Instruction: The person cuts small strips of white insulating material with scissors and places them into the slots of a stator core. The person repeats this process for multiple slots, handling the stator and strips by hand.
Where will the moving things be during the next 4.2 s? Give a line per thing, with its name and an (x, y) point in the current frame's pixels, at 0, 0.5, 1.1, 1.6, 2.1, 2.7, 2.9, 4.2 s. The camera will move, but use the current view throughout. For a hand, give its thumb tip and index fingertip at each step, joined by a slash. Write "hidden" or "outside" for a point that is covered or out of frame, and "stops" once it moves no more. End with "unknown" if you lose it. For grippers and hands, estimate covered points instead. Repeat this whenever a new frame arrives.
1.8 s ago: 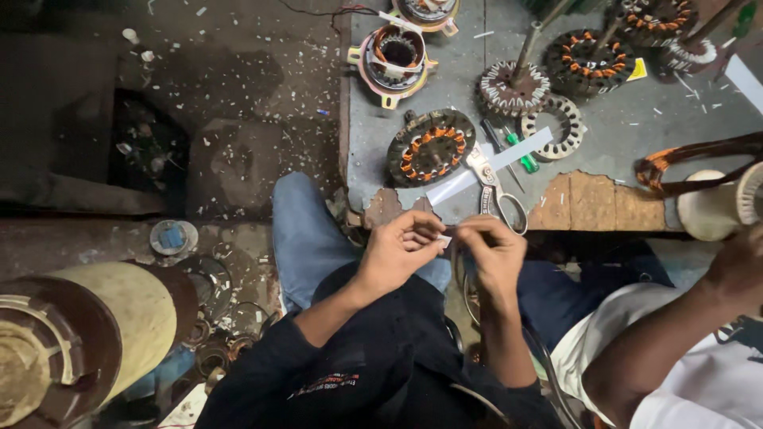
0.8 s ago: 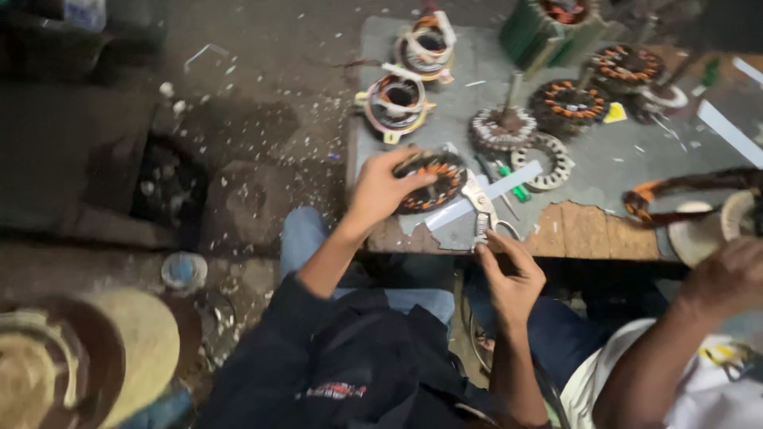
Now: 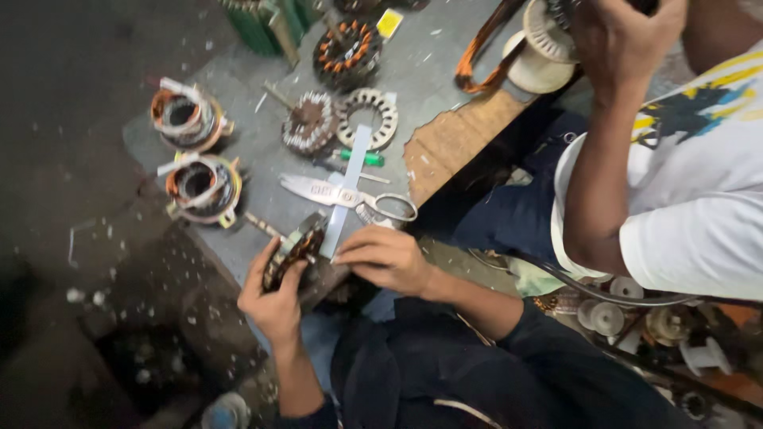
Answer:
dark stator core with copper windings and shaft: (294, 250) (298, 242) (300, 240) (298, 239) (299, 241) (302, 236) (302, 236) (314, 247)
small white insulation piece: hidden (325, 242) (309, 242) (303, 242) (304, 244) (301, 241) (302, 241) hidden
left hand: (302, 259)/(277, 239) (310, 253)/(285, 231) (306, 252)/(288, 234) (304, 251)/(288, 233) (305, 251)/(287, 233) (310, 250)/(291, 229) (309, 249)/(289, 226) (322, 258)/(281, 236)
right hand: (352, 265)/(341, 258) (333, 240)/(327, 244) (317, 238)/(314, 239) (315, 243)/(302, 247) (315, 244)/(301, 248) (320, 237)/(297, 245) (325, 237)/(299, 244) (315, 246)/(311, 223)

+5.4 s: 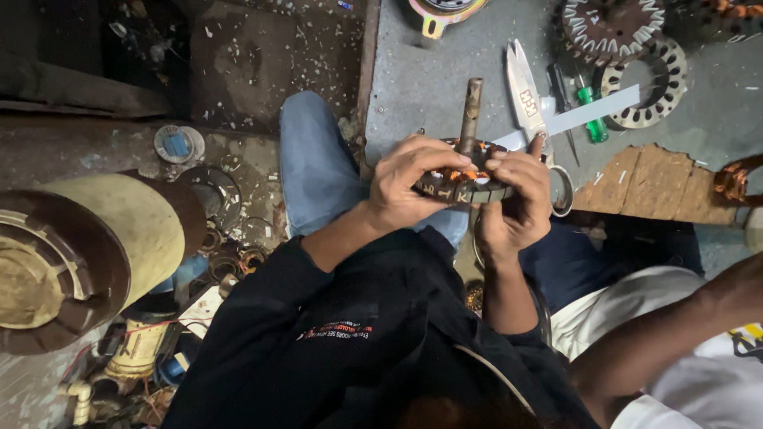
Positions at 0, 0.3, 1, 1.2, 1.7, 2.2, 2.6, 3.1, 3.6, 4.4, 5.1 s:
dark stator core with copper windings and shaft: (465, 181) (468, 143) (472, 138) (471, 119) (482, 110) stops
large metal scissors: (535, 129) (535, 129) (535, 129) (535, 129) (535, 129) (577, 192) (622, 242) (589, 252) (473, 242) (489, 216) (482, 209)
long white insulating strip: (560, 122) (560, 122) (560, 122) (560, 122) (560, 122) (538, 153) (541, 163) (568, 165) (543, 164) (538, 148) (530, 149)
left hand: (474, 203)/(458, 157) (465, 152)/(448, 96) (473, 158)/(479, 126) (475, 135)/(479, 101) (461, 140)/(458, 117) (447, 205)/(464, 184) (460, 218)/(479, 189) (491, 181)/(499, 164) (480, 180)/(483, 151) (474, 176)/(485, 150) (470, 182)/(474, 147)
right hand: (485, 185)/(499, 173) (489, 151)/(524, 122) (492, 141)/(497, 147) (501, 131)/(505, 126) (532, 217)/(541, 181) (563, 225)/(600, 184) (561, 247)/(611, 233) (524, 256)/(572, 238) (466, 292)/(480, 224) (631, 207)/(665, 186) outside

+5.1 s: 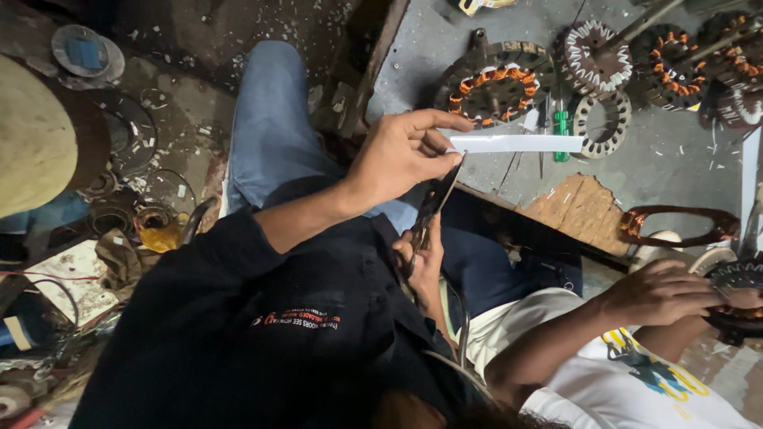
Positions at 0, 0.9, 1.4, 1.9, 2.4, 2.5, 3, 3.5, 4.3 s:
dark stator core with copper windings and shaft: (495, 88) (495, 88) (495, 88) (470, 95) (466, 122) (466, 124) (473, 127) stops
large metal scissors: (430, 209) (515, 142) stops
long white insulating strip: (516, 143) (532, 147) stops
small white insulation piece: hidden (403, 160) (425, 157) (453, 153) (488, 147) (486, 148) (493, 149) stops
left hand: (458, 160)/(469, 127) (396, 161)/(405, 145) (460, 153)/(479, 126) (475, 98)/(488, 67) (461, 143)/(486, 110) (460, 144)/(485, 112) (469, 146)/(493, 122) stops
right hand: (695, 264)/(707, 264) (483, 183)/(510, 155) (470, 198)/(478, 193) (502, 194)/(522, 187) (481, 156)/(492, 154) (483, 155)/(493, 155) (491, 157)/(497, 156) (493, 162)/(495, 153) (492, 153)/(494, 143)

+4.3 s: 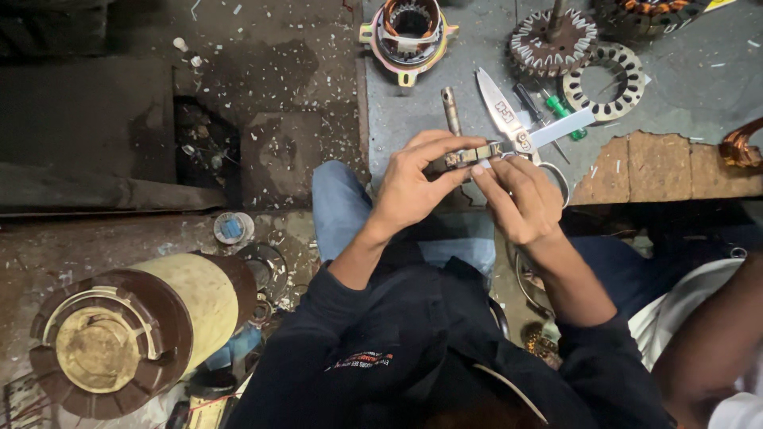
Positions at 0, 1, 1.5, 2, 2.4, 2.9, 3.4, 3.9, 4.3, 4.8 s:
dark stator core with copper windings and shaft: (466, 156) (470, 163) (470, 161) (462, 195) (465, 202) (462, 198) (453, 137) (450, 115) stops
large metal scissors: (520, 139) (520, 139) (520, 139) (520, 139) (520, 139) (520, 139) (525, 145) (540, 151) (606, 190) (507, 257)
long white insulating strip: (535, 138) (535, 138) (535, 138) (535, 138) (535, 138) (535, 138) (535, 138) (535, 138) (538, 175) (532, 160)
left hand: (468, 172)/(476, 141) (469, 180)/(478, 147) (468, 181)/(477, 147) (474, 214)/(468, 178) (469, 218)/(469, 187) (458, 220)/(452, 170) (461, 147)/(462, 125) (464, 205)/(462, 167) (477, 212)/(484, 193) (488, 176)/(492, 157)
right hand: (488, 168)/(478, 162) (497, 182)/(483, 165) (494, 174)/(488, 166) (473, 194)/(489, 174) (475, 195)/(489, 185) (479, 197)/(488, 184) (520, 199)/(530, 173) (549, 199)/(567, 163) (568, 230)/(628, 191) (492, 293)/(518, 250)

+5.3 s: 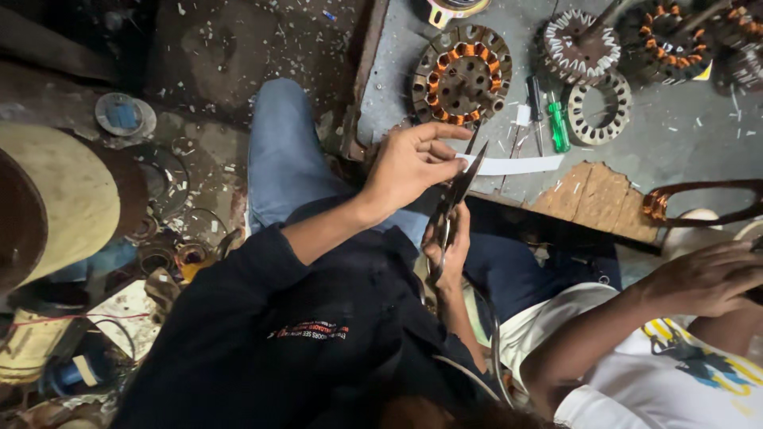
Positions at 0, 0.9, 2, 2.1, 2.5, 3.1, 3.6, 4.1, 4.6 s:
dark stator core with copper windings and shaft: (461, 79) (461, 79) (461, 79) (461, 79) (451, 78) (451, 72) stops
large metal scissors: (452, 203) (532, 149) (530, 140) stops
long white insulating strip: (510, 166) (553, 156) stops
small white insulation piece: hidden (454, 173) hidden hidden (477, 182) hidden hidden hidden hidden
left hand: (462, 165)/(468, 135) (444, 175)/(453, 160) (461, 156)/(473, 134) (465, 133)/(480, 95) (459, 97)/(476, 72) (469, 109)/(484, 82) stops
right hand: (427, 250)/(451, 194) (495, 190)/(551, 152) (471, 201)/(470, 198) (475, 200)/(474, 199) (485, 186)/(487, 181) (479, 121)/(483, 110) (476, 124)/(481, 105) (471, 128)/(476, 107) (471, 120)/(479, 111)

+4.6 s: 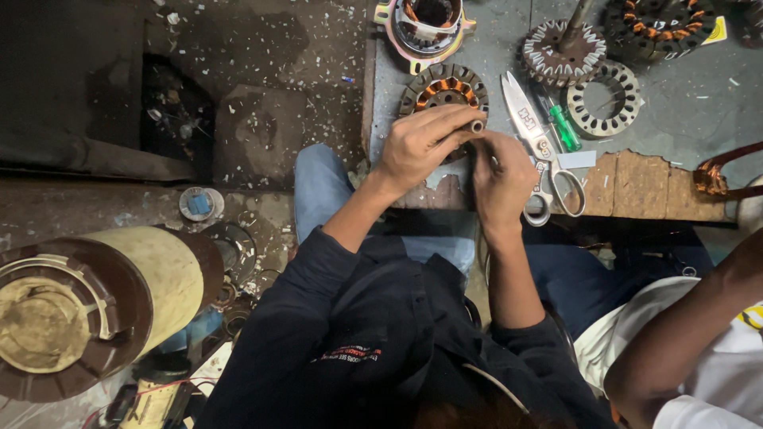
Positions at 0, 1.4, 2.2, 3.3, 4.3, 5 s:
large metal scissors: (541, 147) (550, 179) (487, 256) (546, 161) (542, 152) (542, 152)
long white insulating strip: (548, 161) (537, 184) (540, 184) (540, 167) stops
small white insulation piece: hidden hidden hidden (488, 199) (482, 215) hidden
left hand: (472, 136)/(477, 111) (446, 218)/(471, 202) (493, 194)/(495, 171) (481, 203)/(489, 188) (470, 221)/(475, 213) (443, 175)/(445, 109)
right hand: (480, 143)/(484, 133) (543, 227)/(566, 191) (473, 306)/(483, 243) (521, 212)/(568, 168) (480, 219)/(479, 211) (445, 167)/(450, 156)

